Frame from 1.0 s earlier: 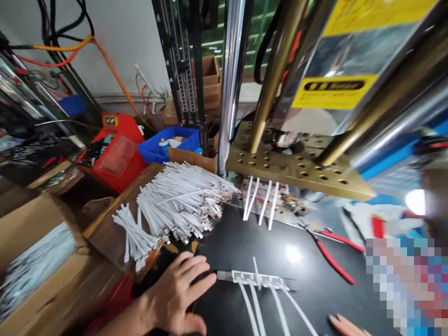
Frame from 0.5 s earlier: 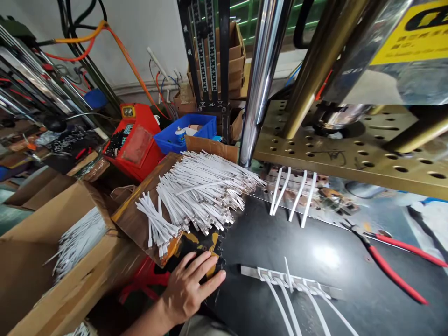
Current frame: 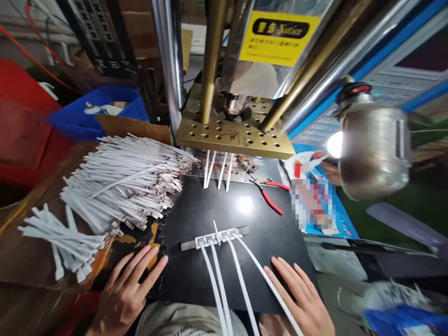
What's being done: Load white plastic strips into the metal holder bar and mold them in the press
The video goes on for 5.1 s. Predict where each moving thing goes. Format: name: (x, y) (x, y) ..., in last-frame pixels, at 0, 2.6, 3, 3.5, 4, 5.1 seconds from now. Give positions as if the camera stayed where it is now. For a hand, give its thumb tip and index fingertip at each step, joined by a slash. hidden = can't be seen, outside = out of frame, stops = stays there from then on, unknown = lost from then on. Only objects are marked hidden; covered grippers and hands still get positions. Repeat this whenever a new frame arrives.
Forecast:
metal holder bar: (215, 238) (215, 238) (215, 238) (212, 249) (210, 246) (202, 240)
bunch of four white strips: (237, 285) (42, 237) hidden hidden hidden hidden
white plastic strip: hidden hidden (185, 219) (294, 317) (265, 290) (226, 290)
white plastic strip: hidden hidden hidden hidden (152, 258) (198, 285)
left hand: (134, 279)/(164, 258) (63, 230)/(52, 233) (167, 232)/(171, 228) (193, 206)/(193, 213) (173, 214)/(173, 204) (155, 213)/(162, 212)
right hand: (277, 298)/(266, 270) (171, 189)/(170, 190) (219, 232)/(216, 235) (250, 250)/(243, 250) (231, 249)/(224, 252) (176, 188)/(176, 185)

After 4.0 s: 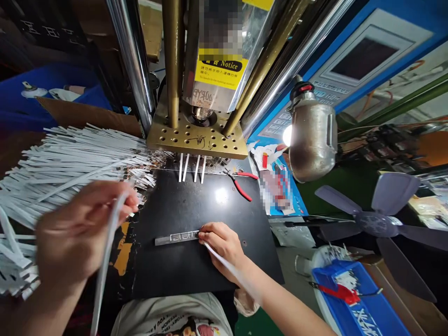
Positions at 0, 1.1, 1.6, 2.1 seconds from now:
metal holder bar: (183, 237) (177, 232) stops
white plastic strip: (230, 268) (194, 276) (194, 276) (198, 280)
white plastic strip: (106, 257) (169, 276) (169, 276) (169, 281)
white plastic strip: hidden hidden (270, 231) (213, 283)
left hand: (138, 208)/(139, 198) (123, 211)/(132, 209) unknown
right hand: (204, 237)/(198, 241) (149, 184)/(149, 180) (212, 221)/(208, 223) (200, 230)/(194, 235)

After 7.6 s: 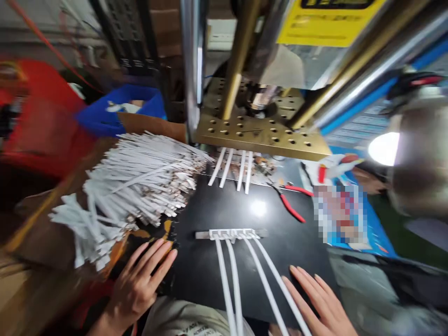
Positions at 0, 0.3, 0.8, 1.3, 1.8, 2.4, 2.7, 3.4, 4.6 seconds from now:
metal holder bar: (232, 234) (232, 234) (235, 235) (237, 237) (241, 240) (198, 246) (203, 247) (216, 250) (226, 247)
bunch of four white strips: (249, 285) (249, 285) (239, 287) (245, 294) (252, 303) (156, 210) (42, 222) hidden hidden
white plastic molding runner: (232, 233) (232, 233) (232, 235) (332, 255) hidden hidden hidden hidden hidden
left hand: (148, 275)/(175, 253) (167, 285)/(179, 258) (209, 234)/(211, 230) unknown
right hand: (292, 309)/(282, 281) (299, 315)/(285, 278) (248, 225)/(244, 230) (335, 236)/(326, 230) (303, 274)/(296, 256) (189, 233)/(189, 237) (113, 216)/(114, 218) (146, 219)/(155, 217) (251, 254)/(242, 253)

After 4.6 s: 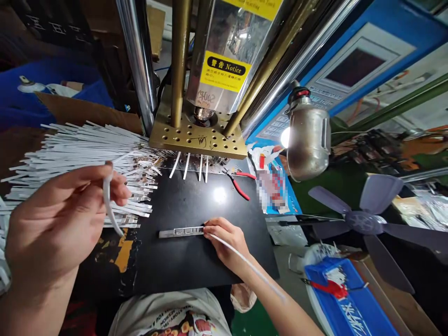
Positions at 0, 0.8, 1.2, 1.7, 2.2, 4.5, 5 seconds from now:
metal holder bar: (188, 231) (177, 226) (176, 228) (175, 227) (171, 228) (203, 157) hidden
white plastic strip: (246, 263) (197, 269) (195, 272) (195, 272) (195, 272) (212, 196) (206, 178)
white plastic strip: (108, 200) (166, 274) (166, 273) (166, 273) (166, 273) (197, 196) (191, 176)
white plastic strip: hidden hidden hidden (216, 203) (208, 279) (218, 198) (209, 179)
white plastic strip: hidden hidden hidden hidden (73, 275) (183, 194) (181, 177)
left hand: (112, 188)/(107, 175) (166, 232)/(173, 231) (144, 217)/(158, 212) (109, 189)/(111, 190) (133, 223)/(144, 218) (181, 155)/(189, 154) unknown
right hand: (209, 232)/(202, 233) (193, 227)/(182, 232) (142, 180)/(143, 180) (210, 211)/(206, 216) (195, 227)/(193, 233) (222, 165)/(213, 157) unknown

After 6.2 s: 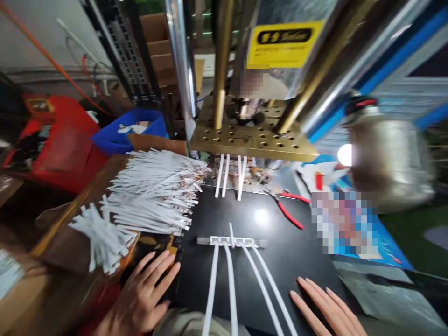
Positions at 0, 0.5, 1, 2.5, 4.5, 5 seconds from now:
metal holder bar: (232, 242) (232, 242) (232, 242) (238, 247) (219, 254) (219, 253)
white plastic strip: (263, 290) (263, 290) (263, 290) (276, 319) hidden hidden
white plastic strip: (276, 290) (276, 290) (276, 290) (271, 334) hidden hidden
white plastic strip: hidden hidden hidden hidden (247, 325) (236, 319)
white plastic strip: hidden hidden hidden hidden (140, 256) (181, 298)
left hand: (168, 294)/(179, 266) (158, 280)/(177, 259) (169, 286)/(181, 262) (214, 265)/(226, 258) (174, 213)/(172, 203) (211, 255)/(216, 257)

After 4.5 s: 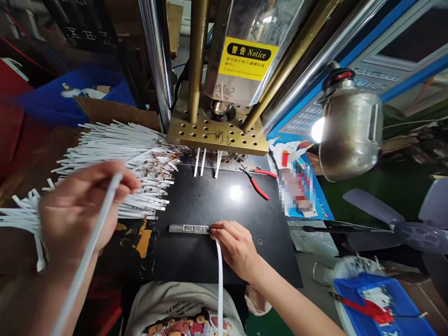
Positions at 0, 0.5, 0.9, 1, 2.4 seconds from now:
white plastic strip: (221, 285) (212, 282) (212, 275) (213, 274) (207, 275)
white plastic strip: (90, 250) (157, 275) (177, 279) (184, 277) (185, 270)
left hand: (141, 193)/(138, 181) (188, 231)/(194, 232) stops
right hand: (216, 234)/(210, 236) (210, 232)/(205, 235) (208, 231)/(201, 234) (209, 231)/(202, 234) (227, 231)/(221, 232)

